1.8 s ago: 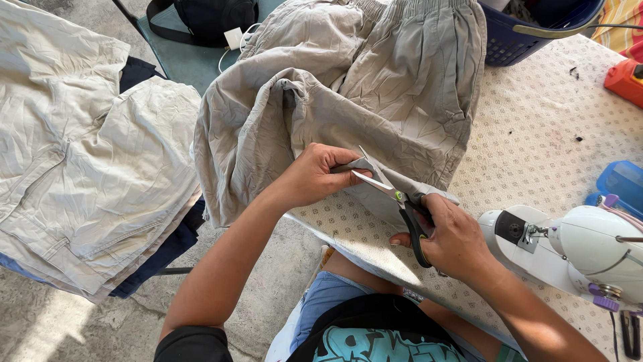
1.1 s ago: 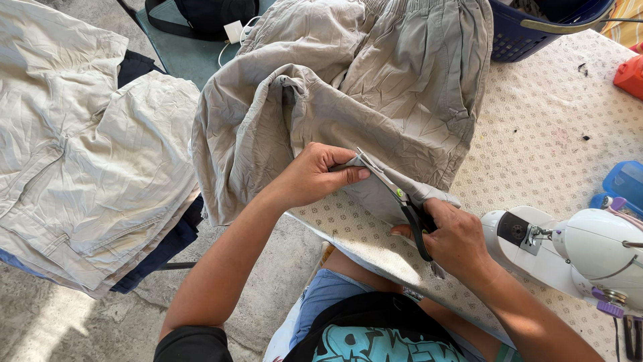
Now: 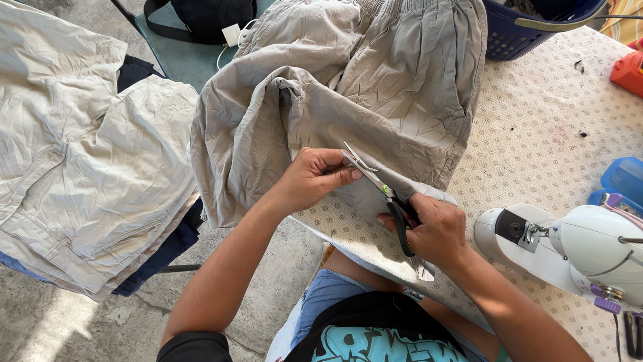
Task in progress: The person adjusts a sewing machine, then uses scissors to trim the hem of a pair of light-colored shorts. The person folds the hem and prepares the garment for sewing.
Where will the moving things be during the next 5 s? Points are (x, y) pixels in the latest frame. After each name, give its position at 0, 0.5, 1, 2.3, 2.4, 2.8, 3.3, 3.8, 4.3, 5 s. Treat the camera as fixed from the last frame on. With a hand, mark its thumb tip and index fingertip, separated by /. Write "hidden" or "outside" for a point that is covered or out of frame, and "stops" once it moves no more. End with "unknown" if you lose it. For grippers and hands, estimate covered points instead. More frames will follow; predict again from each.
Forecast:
black-handled scissors: (389, 193) (384, 194) (419, 202) (422, 245) (439, 255) (486, 307) (496, 313) (452, 302) (455, 302) (447, 301)
grey-beige elastic-waist shorts: (345, 104) (345, 105) (344, 115) (346, 135) (346, 135) (338, 135) (342, 137) (339, 143) (333, 147) (332, 148)
left hand: (357, 175)/(361, 173) (358, 183)/(365, 176) (332, 214)/(340, 210) (305, 257)/(322, 257) (347, 268)/(350, 265) (412, 283)/(419, 291) (417, 291)/(420, 296) (412, 300)/(417, 301) (415, 301)/(419, 303) (408, 301)/(414, 304)
right hand: (378, 221)/(406, 213) (375, 219)/(405, 216) (403, 237)/(420, 233) (431, 275)/(449, 254) (438, 294)/(458, 274) (510, 346)/(510, 343) (522, 345)/(547, 349) (484, 340)/(501, 327) (485, 343)/(513, 321) (473, 339)/(501, 318)

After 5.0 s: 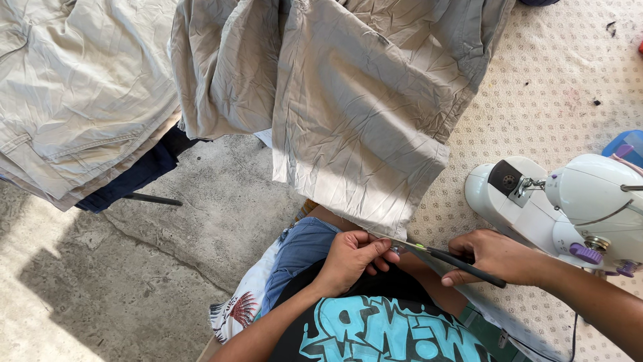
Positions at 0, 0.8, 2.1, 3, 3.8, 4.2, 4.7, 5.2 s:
black-handled scissors: (426, 249) (411, 245) (395, 237) (386, 241) (492, 299) (563, 360) (637, 354) outside
grey-beige elastic-waist shorts: (339, 64) (339, 64) (341, 66) (340, 66) (358, 70) (390, 34) (414, 16) (379, 16)
left hand: (387, 242)/(392, 247) (377, 239)/(384, 249) (381, 241)/(387, 251) (384, 255)/(389, 262) (328, 164)/(291, 129) (438, 99)/(435, 86) (492, 2)/(492, 2) (425, 20)/outside
right hand: (444, 285)/(476, 272) (430, 278)/(454, 269) (406, 271)/(432, 266) (400, 273)/(413, 261) (489, 334)/(512, 332) outside (587, 350)/outside (517, 345)/(521, 345)

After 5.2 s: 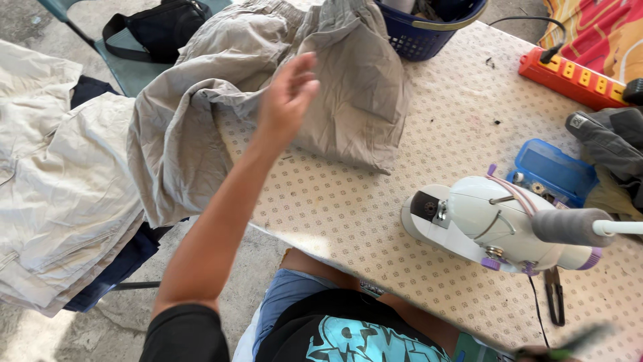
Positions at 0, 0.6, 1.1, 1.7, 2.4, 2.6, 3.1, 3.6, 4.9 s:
black-handled scissors: (568, 351) (349, 218) (214, 145) (328, 135) (322, 141) (361, 148) (275, 62) (314, 13) (307, 203)
grey-beige elastic-waist shorts: (276, 90) (275, 95) (274, 102) (296, 106) (319, 106) (316, 106) (311, 101) (306, 74) (298, 104)
left hand: (312, 86)/(308, 59) (189, 178)/(145, 155) (149, 179)/(150, 170) (201, 153)/(174, 133) (224, 68)/(209, 59) (226, 82)/(217, 64) (214, 65)/(217, 62) outside (218, 180)/(185, 147)
right hand: (496, 344)/(502, 342) (344, 251)/(352, 249) (230, 173)/(247, 158) (330, 158)/(343, 146) (359, 170)/(368, 151) (385, 177)/(404, 161) (289, 91)/(303, 72) (335, 55)/(345, 27) (335, 227)/(335, 205)

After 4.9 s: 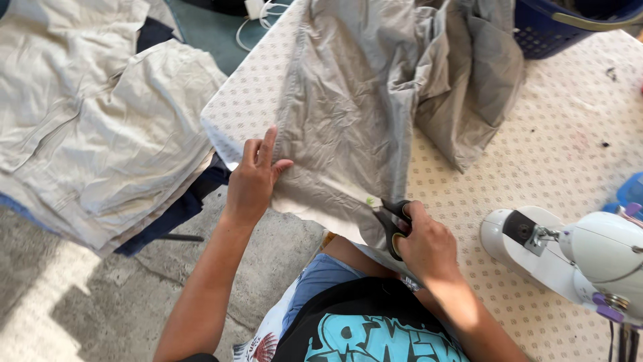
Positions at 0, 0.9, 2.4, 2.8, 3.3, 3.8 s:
black-handled scissors: (376, 203) (333, 192) (370, 259) (372, 263) (367, 253) (370, 252)
grey-beige elastic-waist shorts: (392, 96) (370, 94) (370, 94) stops
left hand: (292, 163)/(269, 123) (227, 157)/(241, 160) (335, 245)/(341, 247) (337, 244)/(340, 247) stops
right hand: (402, 235)/(407, 211) (366, 220)/(375, 196) (382, 287)/(402, 289) (385, 286)/(405, 294) (381, 286)/(398, 284) (384, 286)/(401, 284)

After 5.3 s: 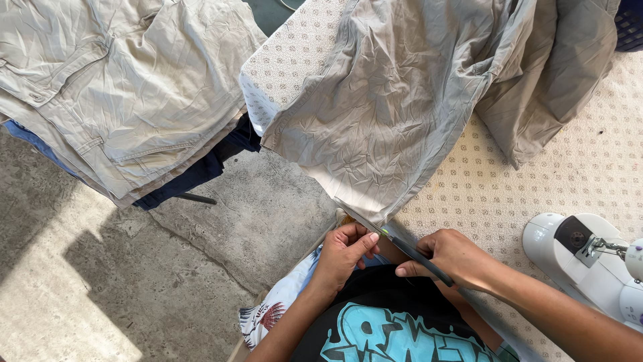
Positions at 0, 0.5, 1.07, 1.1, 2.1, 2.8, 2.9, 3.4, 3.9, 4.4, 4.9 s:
black-handled scissors: (390, 236) (380, 229) (369, 218) (369, 218) (358, 206) (354, 212) (365, 202) (365, 216) (354, 202) (347, 192) (345, 191)
left hand: (375, 236)/(375, 239) (375, 236)/(375, 241) (377, 236)/(378, 242) (376, 236)/(378, 242) (376, 234)/(378, 244) (363, 241)/(366, 237) (325, 228)/(320, 218) (286, 145)/(298, 153) (283, 143)/(302, 148) stops
right hand: (399, 274)/(427, 278) (384, 263)/(418, 267) (374, 252)/(407, 256) (374, 251)/(407, 256) (366, 236)/(394, 243) (367, 243)/(393, 242) (373, 238)/(399, 240) (377, 246)/(409, 249) (370, 235)/(400, 235) (360, 226)/(381, 228) (356, 224)/(380, 228)

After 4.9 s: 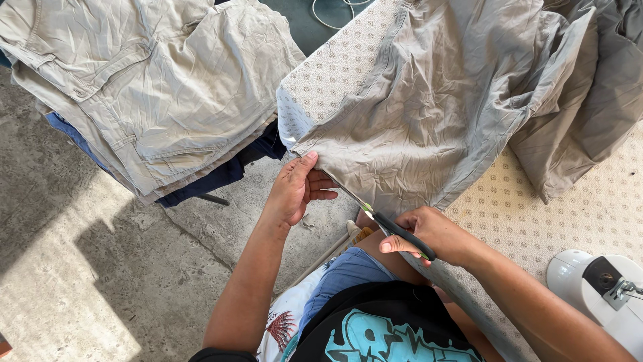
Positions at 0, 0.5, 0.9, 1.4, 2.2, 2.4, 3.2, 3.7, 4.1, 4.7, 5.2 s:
black-handled scissors: (371, 211) (371, 222) (359, 212) (346, 197) (340, 191) (340, 191) (334, 187) (329, 180) (325, 178) (321, 174) (310, 169)
left hand: (311, 154)/(330, 161) (306, 152)/(317, 153) (292, 144)/(313, 146) (287, 140)/(309, 140) (280, 136)/(308, 136) (283, 140)/(305, 135) (295, 154)/(299, 152) (295, 154)/(299, 152) (294, 155)/(300, 152) (294, 156)/(298, 154) (289, 157)/(293, 154)
right hand: (380, 247)/(402, 251) (384, 258)/(419, 255) (368, 248)/(385, 248) (353, 229)/(363, 233) (342, 227)/(359, 231) (342, 228)/(358, 231) (336, 218)/(360, 226) (331, 212)/(362, 222) (326, 210)/(359, 218) (322, 208)/(352, 215) (312, 195)/(346, 205)

